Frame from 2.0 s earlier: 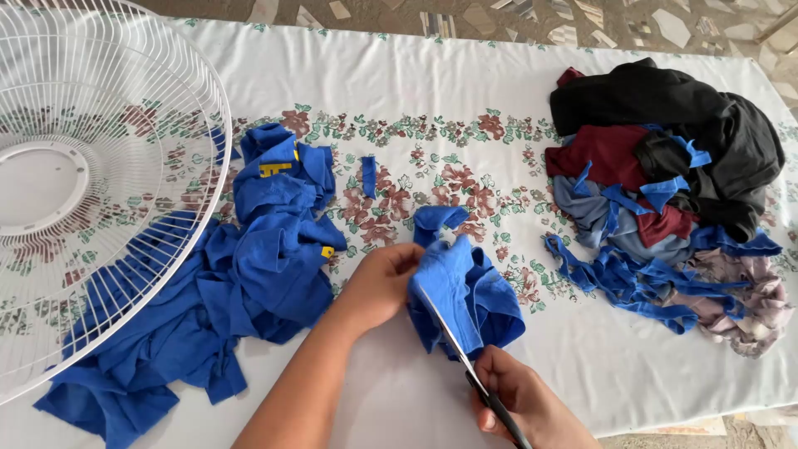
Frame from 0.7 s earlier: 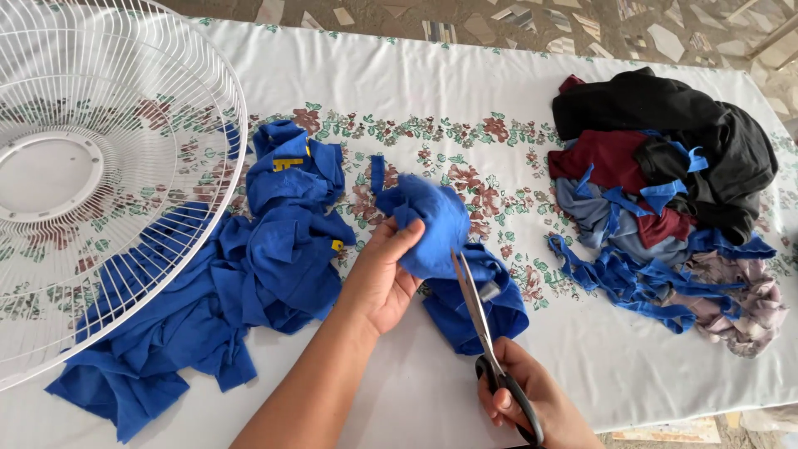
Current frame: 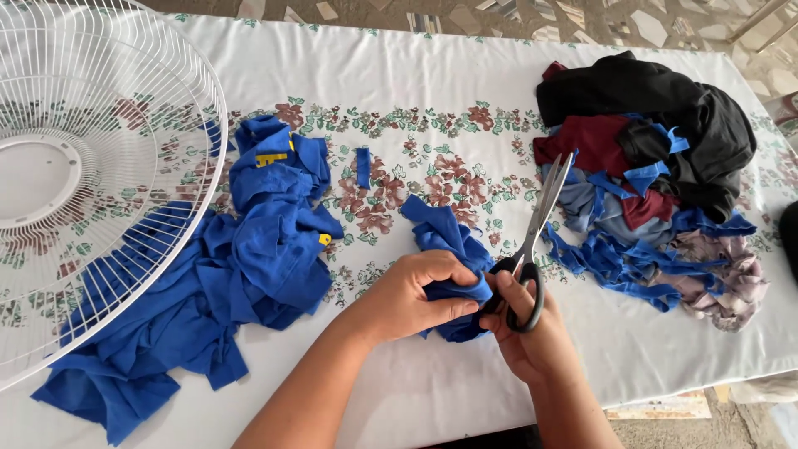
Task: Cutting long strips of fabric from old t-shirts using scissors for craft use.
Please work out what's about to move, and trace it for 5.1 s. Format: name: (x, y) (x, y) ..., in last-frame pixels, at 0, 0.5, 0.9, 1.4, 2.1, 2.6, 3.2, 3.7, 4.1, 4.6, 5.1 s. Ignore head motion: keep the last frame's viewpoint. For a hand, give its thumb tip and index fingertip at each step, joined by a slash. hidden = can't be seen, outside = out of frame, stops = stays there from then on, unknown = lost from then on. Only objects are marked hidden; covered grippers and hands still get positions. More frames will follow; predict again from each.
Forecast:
black-handled scissors: (526, 252) (550, 240) (573, 231) (554, 264) (563, 241) (556, 238) (484, 356) (473, 329) (467, 328) (462, 312) (459, 302)
blue t-shirt piece with label: (451, 264) (456, 276) (467, 278) (428, 242) (445, 257) (440, 245) (424, 241) (428, 249) (426, 249) (437, 252) (433, 243)
left hand: (469, 310)/(470, 289) (461, 308)/(465, 290) (454, 327)/(457, 303) (363, 212)/(397, 207) (392, 263)/(421, 219) (372, 212)/(418, 201) (365, 224)/(417, 185) (394, 250)/(416, 240) (397, 256)/(417, 251) (408, 264)/(423, 265) (402, 234)/(416, 217)
right hand: (508, 278)/(495, 280) (497, 296)/(527, 261) (514, 262)/(543, 231) (551, 305)/(518, 304) (514, 295)/(520, 289) (522, 278)/(532, 246) (484, 398)/(484, 394) (490, 369)/(465, 366) (476, 359)/(464, 371) (472, 346)/(459, 355) (475, 328)/(453, 345)

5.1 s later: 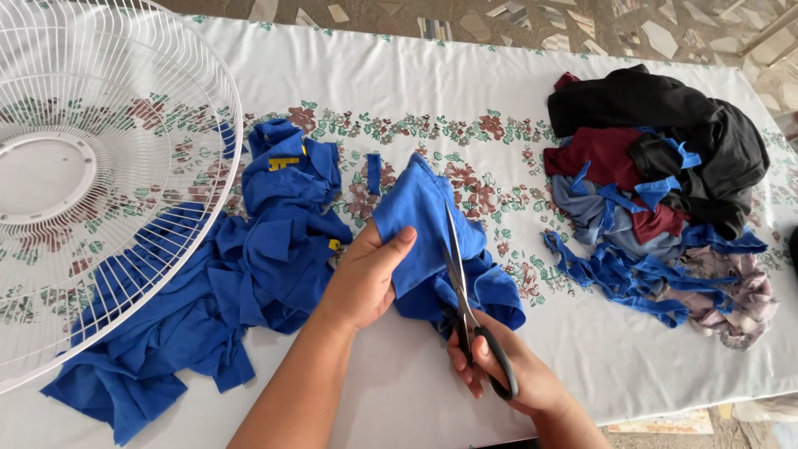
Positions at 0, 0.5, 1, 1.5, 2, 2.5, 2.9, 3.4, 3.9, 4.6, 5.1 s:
black-handled scissors: (464, 307) (466, 297) (452, 305) (465, 287) (456, 300) (460, 296) (459, 294) (478, 285) (472, 303) (471, 295) (459, 303)
blue t-shirt piece with label: (439, 247) (442, 246) (431, 246) (448, 249) (440, 253) (437, 245) (440, 251) (453, 247) (457, 253) (452, 254) (440, 253)
left hand: (408, 237)/(423, 221) (420, 255)/(435, 230) (389, 216)/(411, 200) (422, 241)/(439, 225) (391, 228)/(384, 224) (405, 228)/(405, 189) (410, 230)/(407, 210) (441, 253)/(444, 244) (443, 259)/(451, 227) (440, 254)/(429, 208) (404, 226)/(405, 212)
right hand: (480, 334)/(457, 349) (471, 333)/(462, 347) (463, 348)/(448, 345) (485, 320)/(444, 328) (474, 335)/(446, 341) (469, 328)/(453, 340) (476, 333)/(446, 342) (497, 323)/(451, 325) (478, 336)/(462, 347) (486, 329)/(448, 335) (474, 341)/(449, 347)

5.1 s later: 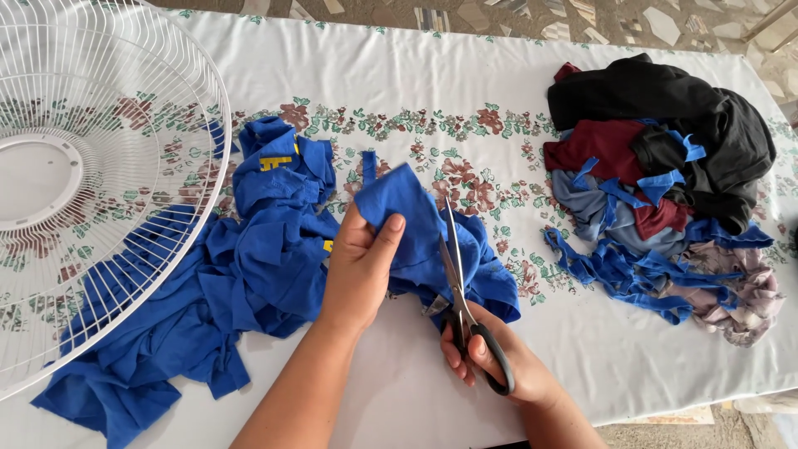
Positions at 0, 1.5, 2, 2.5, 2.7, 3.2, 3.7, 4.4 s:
black-handled scissors: (459, 301) (464, 304) (521, 248) (498, 209) (491, 209) (476, 204) (468, 215) (484, 203)
blue t-shirt piece with label: (439, 249) (453, 252) (460, 269) (467, 295) (458, 301) (460, 303) (454, 307) (454, 312)
left hand: (402, 223)/(403, 208) (439, 283)/(439, 249) (423, 250)/(439, 258) (431, 266)/(451, 229) (434, 304)/(424, 324) (409, 244)/(426, 232) (418, 262)/(423, 220) (425, 257)/(433, 226)
right hand: (474, 339)/(449, 344) (475, 342)/(458, 346) (525, 286)/(472, 281) (497, 229)/(468, 236) (459, 254)/(459, 238) (443, 262)/(442, 245) (451, 260)/(455, 280) (460, 243)/(455, 242)

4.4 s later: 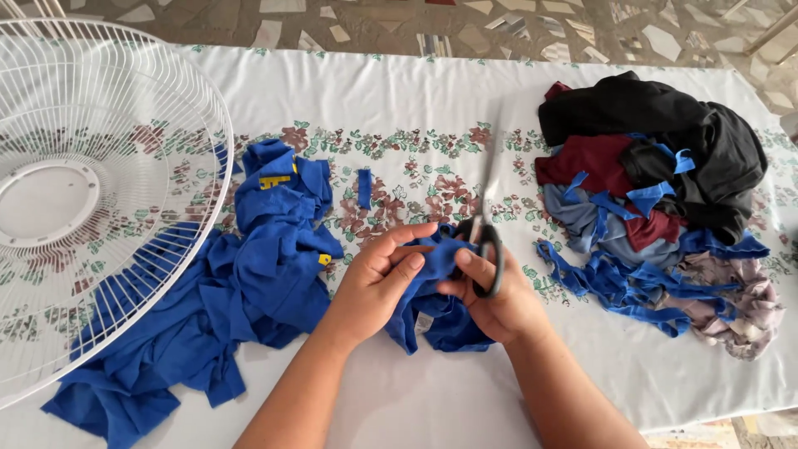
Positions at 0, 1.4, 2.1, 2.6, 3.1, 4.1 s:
black-handled scissors: (483, 210) (418, 271) (449, 267) (452, 268) (458, 265) (465, 246)
blue t-shirt piece with label: (446, 309) (436, 296) (436, 296) (436, 296) (436, 296) (447, 314)
long blue fabric strip: hidden (368, 255) (368, 240) (372, 247) (362, 250) (379, 224)
left hand: (425, 262)/(432, 233) (369, 217)/(360, 188) (380, 198)/(378, 140) (394, 213)/(395, 129) (387, 223)/(388, 129) (398, 258)/(392, 263)
right hand: (459, 248)/(456, 248) (448, 313)/(429, 309) (475, 313)/(453, 308) (469, 321)/(461, 314) (469, 311)/(457, 308) (424, 289)/(457, 258)

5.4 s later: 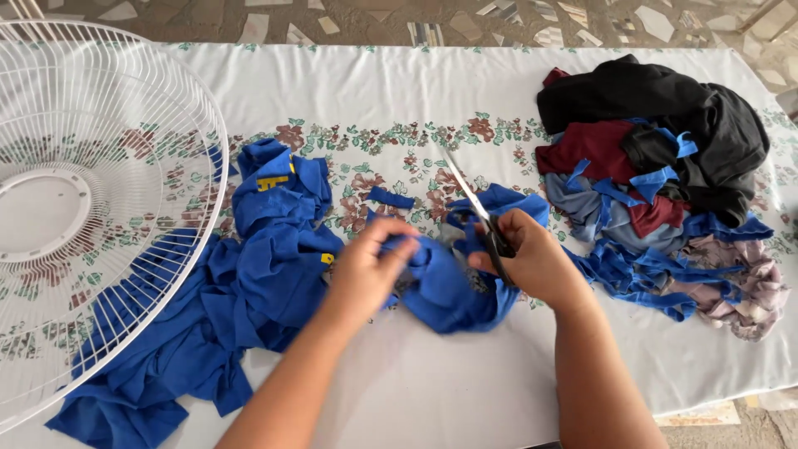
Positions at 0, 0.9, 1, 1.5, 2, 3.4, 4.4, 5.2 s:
black-handled scissors: (484, 218) (526, 150) (451, 152) (459, 174) (431, 205) (616, 100) hidden (541, 189)
blue t-shirt piece with label: (468, 274) (457, 202) (429, 194) (519, 187) (595, 251) stops
long blue fabric strip: (405, 259) (428, 287) (409, 283) (333, 251) hidden hidden hidden hidden
black t-shirt: (673, 117) (673, 117) (673, 117) (673, 117) (673, 117) (706, 111) hidden (501, 224)
left hand: (414, 247)/(415, 238) (425, 310)/(413, 297) (406, 294)/(397, 294) (303, 234)/(309, 245) (371, 227)/(355, 210) (434, 271)/(445, 252) (417, 243)/(426, 226) (375, 217)/(391, 227)
right hand: (465, 260)/(492, 242) (482, 176)/(516, 151) (428, 176)/(449, 144) (463, 200)/(487, 180) (433, 236)/(452, 203) (623, 123)/(650, 108) unknown

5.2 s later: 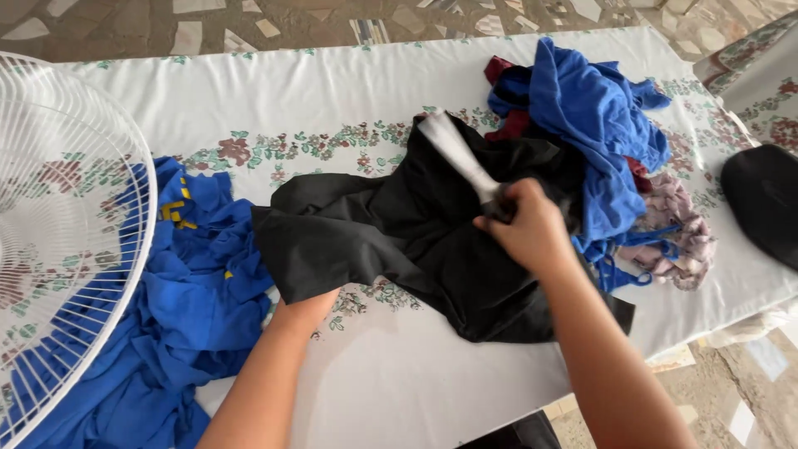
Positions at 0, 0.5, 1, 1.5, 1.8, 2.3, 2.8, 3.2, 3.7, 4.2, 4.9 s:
black-handled scissors: (489, 190) (647, 53) (524, 91) (511, 161) (530, 163) (528, 170) (617, 133) (629, 67) (645, 76) (629, 127) (520, 176)
black t-shirt: (449, 237) (458, 176) (427, 189) (421, 194) (423, 200) (363, 216) (482, 174) (498, 132) (439, 170) (444, 171) (391, 179)
left hand: (326, 241)/(345, 247) (297, 191)/(357, 188) (287, 210)/(341, 201) (435, 266)/(432, 249) (483, 296)/(429, 242) (282, 189)/(289, 182) (419, 231)/(395, 197) (326, 153)/(312, 138) (343, 307)/(350, 286) (383, 257)/(378, 253) (474, 263)/(453, 226)
right hand: (478, 221)/(513, 199) (592, 62)/(620, 51) (497, 127)/(520, 113) (471, 209)/(482, 193) (483, 249)/(492, 229) (489, 219)/(518, 195) (486, 210)/(497, 196) (581, 107)/(594, 102) (620, 117)/(654, 95) (600, 160)/(633, 140) (499, 196)/(523, 181)

